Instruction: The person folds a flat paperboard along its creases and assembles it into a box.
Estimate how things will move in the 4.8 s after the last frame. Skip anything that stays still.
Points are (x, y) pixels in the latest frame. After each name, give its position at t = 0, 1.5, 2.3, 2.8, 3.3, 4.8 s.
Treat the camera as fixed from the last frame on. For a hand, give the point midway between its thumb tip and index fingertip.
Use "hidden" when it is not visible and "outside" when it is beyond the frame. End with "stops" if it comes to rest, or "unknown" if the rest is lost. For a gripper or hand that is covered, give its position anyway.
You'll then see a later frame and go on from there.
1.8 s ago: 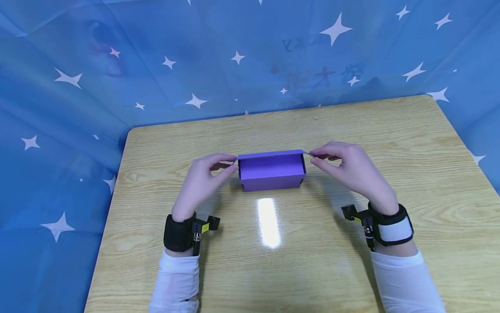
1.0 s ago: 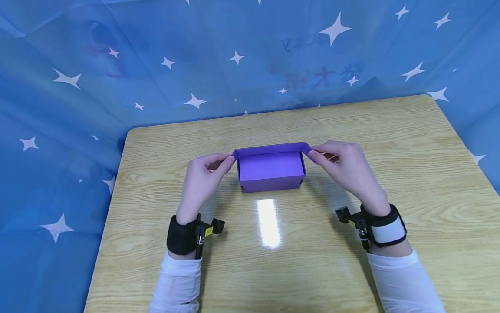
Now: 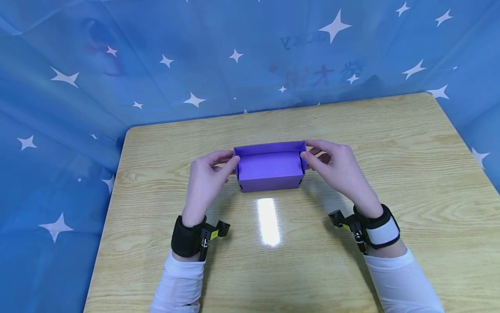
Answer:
left hand: (237, 156) (244, 159) (249, 169) stops
right hand: (301, 149) (301, 151) (302, 151) (291, 161) (288, 167) (287, 171)

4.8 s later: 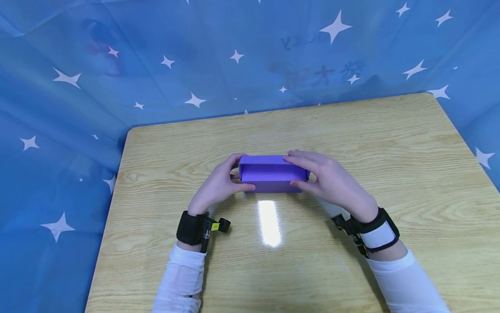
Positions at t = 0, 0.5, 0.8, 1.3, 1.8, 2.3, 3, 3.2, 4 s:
left hand: (252, 171) (252, 172) (252, 172) (252, 172) (248, 162) (248, 163) (246, 161) (248, 161) (257, 171)
right hand: (287, 172) (287, 174) (287, 175) (290, 177) (289, 177) (288, 176) (291, 160) (290, 161) (290, 169)

